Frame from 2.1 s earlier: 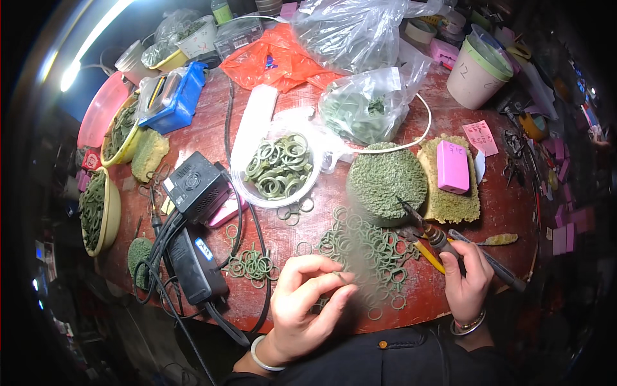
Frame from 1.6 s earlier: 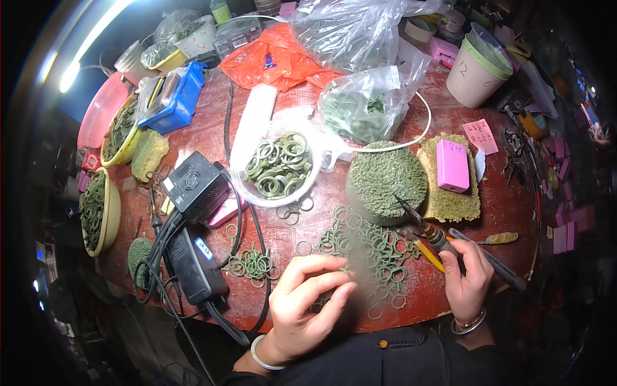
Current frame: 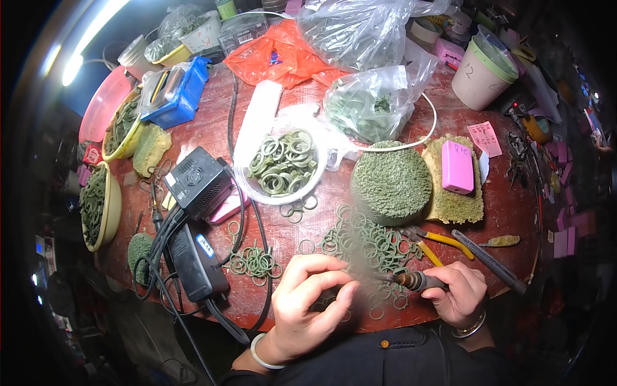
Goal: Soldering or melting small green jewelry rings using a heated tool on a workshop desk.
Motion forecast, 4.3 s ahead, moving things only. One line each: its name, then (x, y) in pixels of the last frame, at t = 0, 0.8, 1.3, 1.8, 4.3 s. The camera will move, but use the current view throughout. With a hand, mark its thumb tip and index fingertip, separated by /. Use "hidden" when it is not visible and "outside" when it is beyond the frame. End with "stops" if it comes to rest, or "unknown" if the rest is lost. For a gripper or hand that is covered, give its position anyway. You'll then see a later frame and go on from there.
soldering iron: (415, 281) (413, 281) (412, 281) (409, 282) (441, 236)

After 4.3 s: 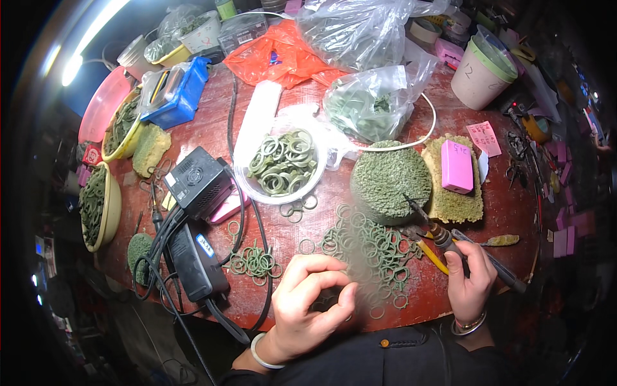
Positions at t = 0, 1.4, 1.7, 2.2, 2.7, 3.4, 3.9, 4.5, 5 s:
soldering iron: (441, 235) (438, 264) (432, 273) (421, 279) (414, 282) (408, 284) (409, 282) (435, 250) (438, 240)
right hand: (445, 251)/(455, 246) (434, 279)/(448, 257) (426, 288)/(442, 263) (417, 294)/(432, 268) (414, 297)/(429, 271) (410, 298)/(423, 275) (411, 296)/(425, 274) (434, 262)/(447, 253) (443, 254)/(453, 249)

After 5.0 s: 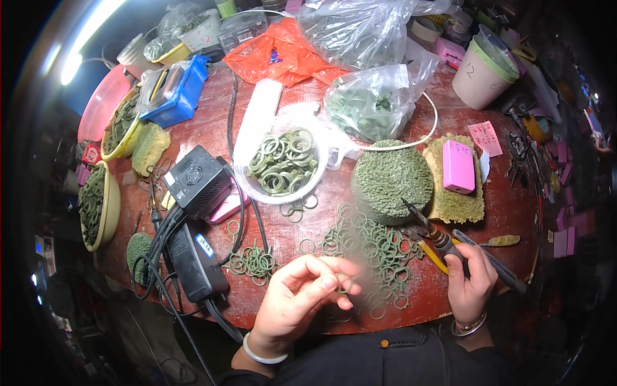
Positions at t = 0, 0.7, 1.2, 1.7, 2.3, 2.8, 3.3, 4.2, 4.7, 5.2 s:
soldering iron: (440, 240) (416, 280) (416, 280) (416, 281) (430, 273) (434, 256) (438, 237) (446, 244) (427, 273) (422, 281)
small green ring: (343, 285) (345, 289) (345, 288) (345, 288) (264, 262) hidden hidden hidden hidden hidden
small green ring: (307, 247) (307, 247) (307, 247) (307, 247) (307, 247) (303, 245) (318, 254) (349, 272) stops
left hand: (330, 275)/(333, 283) (333, 279)/(335, 281) (332, 280)/(337, 282) (332, 279)/(337, 281) (273, 277)/(266, 275) (301, 269)/(302, 250) (307, 270)/(309, 258) (348, 284)/(351, 271) (350, 286)/(340, 265) (350, 286)/(341, 270)
right hand: (444, 254)/(455, 249) (417, 293)/(430, 272) unknown

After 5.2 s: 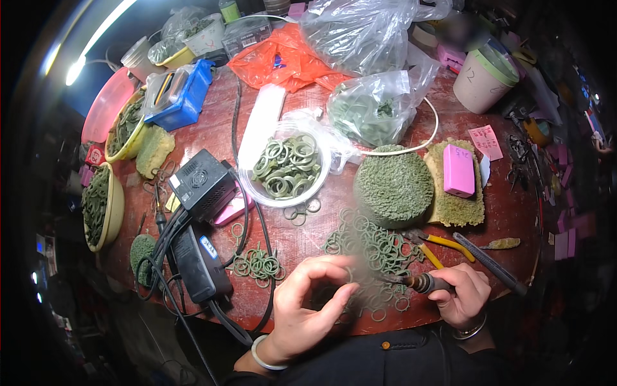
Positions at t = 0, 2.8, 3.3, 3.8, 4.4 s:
soldering iron: (422, 283) (417, 280) (441, 239) (439, 261) (420, 281)
right hand: (420, 297)/(436, 272) (417, 291)/(433, 271) (446, 254)/(456, 249) (436, 271)/(449, 258) (418, 294)/(433, 273)

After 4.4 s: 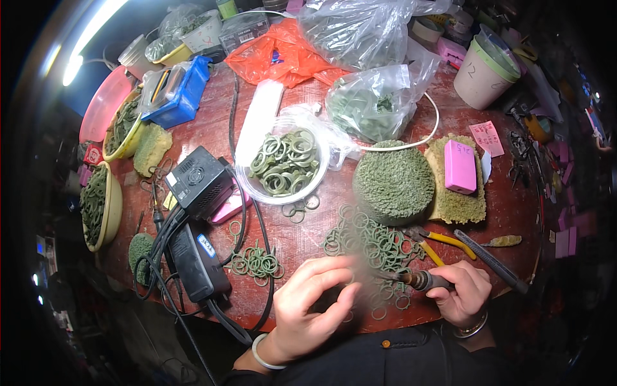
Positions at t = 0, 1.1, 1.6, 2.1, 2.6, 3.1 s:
soldering iron: (420, 280) (417, 281) (414, 282) (416, 281) (447, 242) (443, 237)
left hand: (353, 288)/(349, 273) (329, 273)/(338, 278) (330, 275)/(340, 280) (331, 276)/(339, 282) (332, 278)/(341, 280) (344, 289)/(346, 281)
right hand: (418, 293)/(434, 271) (417, 293)/(431, 272) (415, 295)/(429, 274) (415, 294)/(430, 273) (444, 259)/(457, 251) (446, 252)/(457, 248)

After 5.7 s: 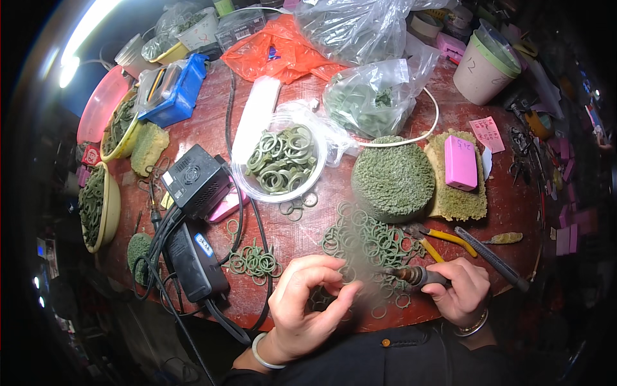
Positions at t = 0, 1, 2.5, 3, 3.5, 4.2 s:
soldering iron: (415, 276) (420, 265) (444, 236) stops
right hand: (417, 288)/(433, 268) (422, 280)/(438, 262) (448, 250)/(459, 246) stops

